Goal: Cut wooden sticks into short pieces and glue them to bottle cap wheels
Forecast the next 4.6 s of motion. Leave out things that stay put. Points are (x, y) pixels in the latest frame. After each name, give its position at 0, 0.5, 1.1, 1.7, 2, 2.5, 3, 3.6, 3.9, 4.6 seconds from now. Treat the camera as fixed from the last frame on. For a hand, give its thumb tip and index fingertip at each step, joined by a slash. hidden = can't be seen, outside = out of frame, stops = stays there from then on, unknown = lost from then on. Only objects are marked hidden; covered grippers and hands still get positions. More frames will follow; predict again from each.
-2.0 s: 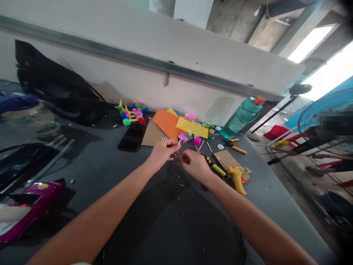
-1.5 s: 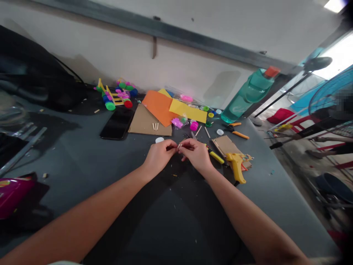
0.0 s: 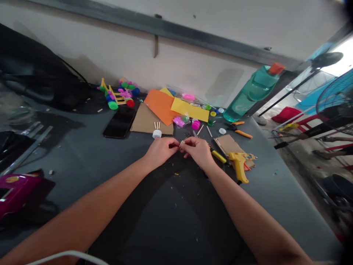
right hand: (181, 145)/(181, 145) (180, 147)/(178, 148) (181, 143)/(181, 144) (180, 144)/(179, 145) (185, 146)/(179, 140) (188, 146)/(178, 144) (183, 145)/(180, 143) (182, 145)/(179, 146) (182, 146)/(178, 146) (195, 147)/(179, 145)

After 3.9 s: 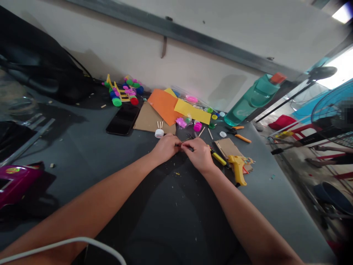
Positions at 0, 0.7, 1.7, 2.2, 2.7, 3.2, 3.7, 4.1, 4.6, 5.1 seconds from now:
bunch of short wooden sticks: (181, 146) (182, 146) (182, 145) (196, 147) (198, 148) (189, 143) (182, 144) stops
left hand: (182, 148)/(183, 149) (184, 148)/(182, 151) (185, 149)/(182, 151) (202, 148)/(199, 151) (204, 150)/(200, 153) (196, 144)/(192, 147) (185, 147)/(184, 149) (183, 148)/(184, 150) stops
right hand: (184, 146)/(181, 146) (197, 148)/(182, 145) (193, 145)/(184, 142) (195, 142)/(191, 134) (196, 141)/(192, 134) (196, 139)/(192, 137) (188, 144)/(186, 141) (184, 147)/(183, 147) stops

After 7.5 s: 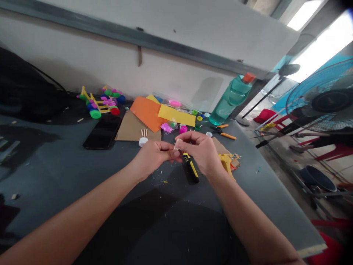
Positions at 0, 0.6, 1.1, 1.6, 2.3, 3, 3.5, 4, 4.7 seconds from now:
bunch of short wooden sticks: (176, 146) (181, 145) (178, 144) (178, 144) (165, 140) (170, 145) (168, 141) stops
yellow and black shears: (188, 158) (188, 158) (188, 158) (188, 158) (188, 153) (195, 153) (189, 164) (186, 166) (185, 167)
left hand: (182, 153)/(182, 156) (183, 155)/(184, 156) (176, 154)/(177, 158) (183, 146)/(187, 147) (165, 142)/(166, 149) (171, 146)/(173, 150) (169, 142)/(171, 146) (166, 140)/(164, 149) (167, 141)/(165, 149)
right hand: (177, 145)/(176, 140) (177, 144)/(172, 148) (176, 144)/(171, 144) (179, 141)/(174, 138) (185, 172)/(196, 152) (197, 166)/(200, 151) (195, 181)/(192, 168) (194, 185)/(189, 170) (194, 186)/(189, 170)

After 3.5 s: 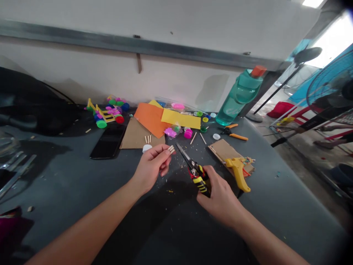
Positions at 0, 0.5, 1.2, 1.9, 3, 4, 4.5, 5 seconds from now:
yellow and black shears: (195, 172) (192, 175) (191, 176) stops
left hand: (172, 151)/(174, 155) (168, 149)/(166, 159) (169, 150)/(168, 159) (168, 149)/(168, 155) (170, 151)/(166, 159) (169, 152)/(163, 161) (170, 153)/(165, 160) (171, 154)/(166, 161)
right hand: (203, 192)/(199, 177) (202, 197)/(196, 179) (202, 198)/(196, 179) (199, 197)/(195, 178) (198, 195)/(195, 178) stops

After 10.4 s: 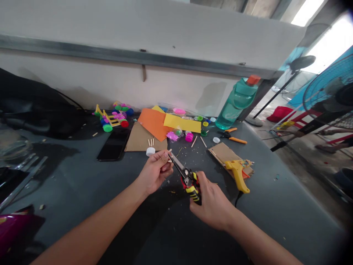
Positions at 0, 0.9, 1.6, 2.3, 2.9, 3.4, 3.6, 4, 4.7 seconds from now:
bunch of short wooden sticks: (169, 156) (169, 157) (170, 157) (173, 164) (174, 162) (173, 156) (171, 156) (174, 161) (173, 165)
yellow and black shears: (189, 179) (190, 178) (195, 173) (193, 178) (193, 176) (192, 163) stops
left hand: (171, 154)/(169, 161) (172, 154)/(172, 161) (172, 154)/(170, 164) (173, 160)/(175, 167) (175, 158)/(174, 166) (174, 156)/(175, 160) (172, 157)/(174, 159) (175, 162)/(179, 166) (172, 161)/(174, 161)
right hand: (196, 199)/(195, 188) (197, 196)/(198, 184) (198, 192)/(200, 182) (199, 196)/(199, 183) (196, 189)/(198, 180) (191, 171)/(201, 156) (190, 163)/(190, 153) (177, 162)/(173, 160) (176, 168)/(173, 167)

